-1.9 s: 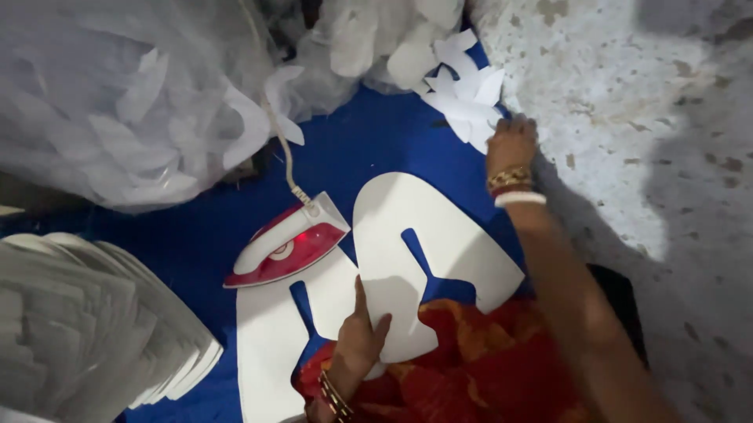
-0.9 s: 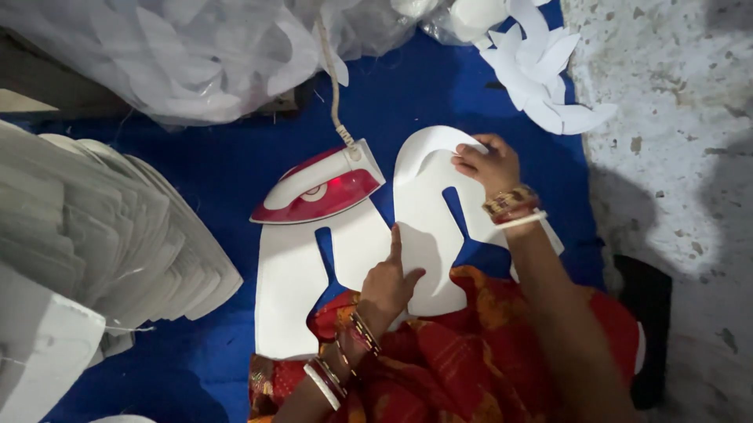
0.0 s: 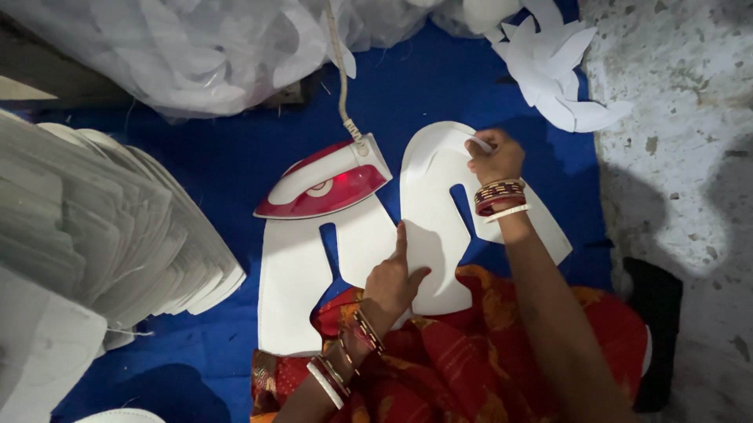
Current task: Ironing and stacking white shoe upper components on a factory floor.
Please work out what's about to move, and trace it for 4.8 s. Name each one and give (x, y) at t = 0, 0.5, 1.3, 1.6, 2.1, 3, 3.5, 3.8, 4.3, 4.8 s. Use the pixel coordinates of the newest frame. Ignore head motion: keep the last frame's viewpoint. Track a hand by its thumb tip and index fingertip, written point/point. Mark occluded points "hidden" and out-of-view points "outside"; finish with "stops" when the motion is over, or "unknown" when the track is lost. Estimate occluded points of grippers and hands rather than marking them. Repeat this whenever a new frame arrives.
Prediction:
red and white electric iron: (326, 182) (326, 182) (312, 202) (311, 197) (289, 185) (345, 157) (312, 170) (292, 200) (291, 203) (302, 194)
small white crescent reinforcement piece: (447, 141) (433, 150) (401, 170) stops
left hand: (428, 271)/(395, 221) (349, 281)/(337, 254) (314, 281)/(296, 252) stops
right hand: (467, 141)/(476, 137) (386, 144)/(391, 130) (271, 217)/(302, 183) (254, 211)/(295, 175) (236, 210)/(269, 176) (295, 163)/(332, 139) (266, 181)/(302, 158) (242, 218)/(273, 184) (239, 225)/(270, 190) (257, 217)/(284, 181)

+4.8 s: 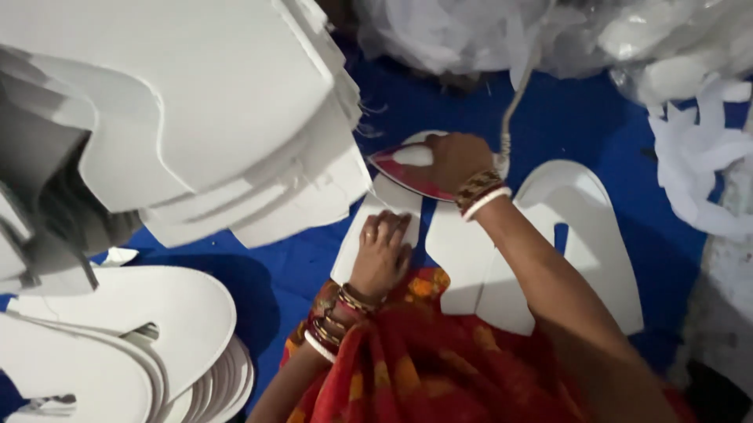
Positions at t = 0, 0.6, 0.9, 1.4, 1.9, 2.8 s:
red and white electric iron: (433, 166) (449, 179) (584, 162) (604, 186) (542, 161) (515, 160)
right hand: (400, 165)/(429, 147) (432, 171)/(459, 156) (587, 135)/(605, 143) (619, 166)/(615, 165) (539, 138)/(550, 144) (522, 147)/(529, 152)

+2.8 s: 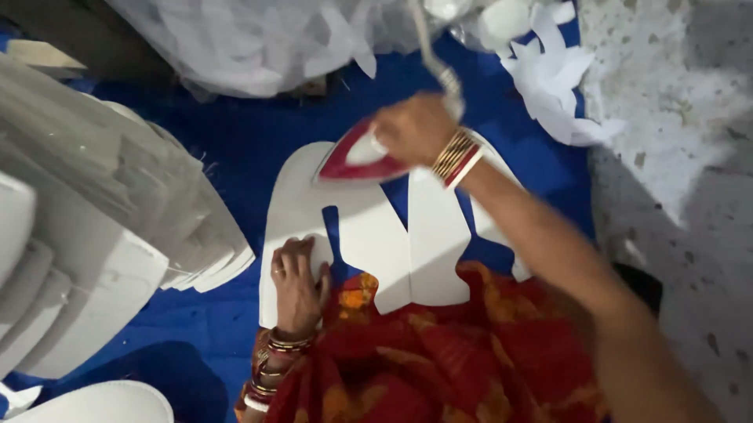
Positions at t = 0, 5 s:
red and white electric iron: (379, 149) (469, 132)
white U-shaped shoe upper: (100, 405) (332, 230)
left hand: (324, 267)/(309, 238) (320, 241)/(281, 202)
right hand: (378, 136)/(390, 136) outside

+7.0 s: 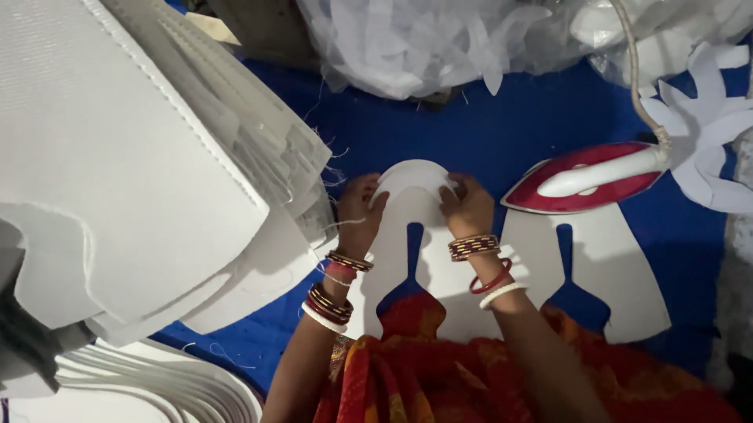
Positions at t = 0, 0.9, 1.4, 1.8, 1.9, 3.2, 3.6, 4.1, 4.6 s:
red and white electric iron: (586, 179) (586, 179) (586, 179) hidden hidden (607, 174) (605, 172) (588, 176) (523, 197)
left hand: (388, 192)/(378, 174) (388, 193)/(381, 185) (392, 244)/(390, 223) (363, 212)/(354, 185) (373, 226)/(362, 192) (499, 348)/(514, 298) (501, 349)/(516, 300) (500, 350)/(514, 300) (496, 350)/(509, 304)

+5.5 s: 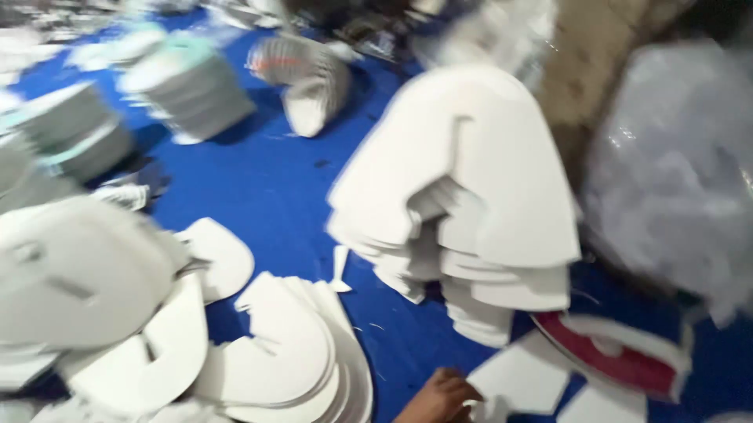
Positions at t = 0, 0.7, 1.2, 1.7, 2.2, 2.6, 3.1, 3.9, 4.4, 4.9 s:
white U-shaped shoe upper: hidden hidden (466, 163) (705, 282) stops
white U-shaped shoe upper: (268, 347) (277, 346) (276, 341) (234, 319) (560, 321) outside outside stops
left hand: (465, 410)/(476, 399) (341, 384)/(310, 310) (334, 375)/(291, 315) (277, 387)/(214, 359) unknown

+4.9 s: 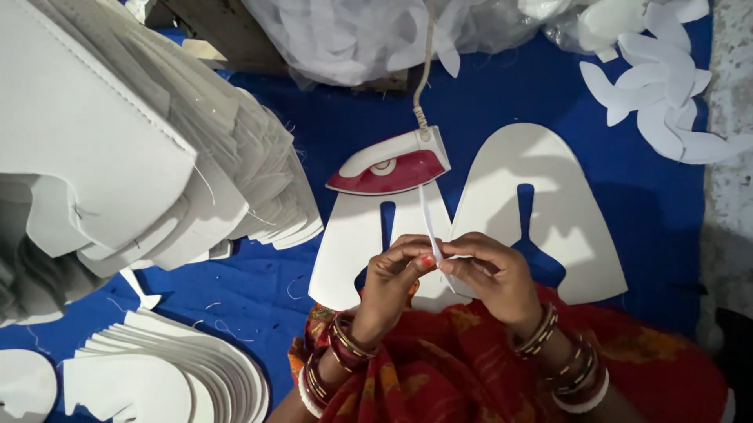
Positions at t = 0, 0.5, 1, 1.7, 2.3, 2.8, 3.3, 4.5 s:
red and white electric iron: (391, 165) (391, 165) (391, 165) (391, 165) (391, 165) (391, 165) (391, 165) (361, 179)
small white crescent reinforcement piece: (433, 237) (435, 242) (439, 264) (519, 137) (518, 142) (519, 141) (526, 142) (526, 142)
small white crescent reinforcement piece: (432, 235) (424, 227) (416, 263) (394, 257) (393, 258) (391, 258) (374, 268) (369, 265)
left hand: (429, 259)/(437, 255) (429, 254)/(433, 249) (403, 260)/(405, 253) (366, 273)/(364, 257) (367, 274)/(367, 255) (365, 274)/(366, 259) (352, 266)/(354, 256) (356, 260)/(351, 240)
right hand: (445, 270)/(441, 249) (449, 260)/(444, 253) (456, 260)/(454, 245) (525, 140)/(533, 124) (540, 159)/(550, 140) (542, 155)/(550, 137) (600, 148)/(599, 138) (330, 182)/(370, 163)

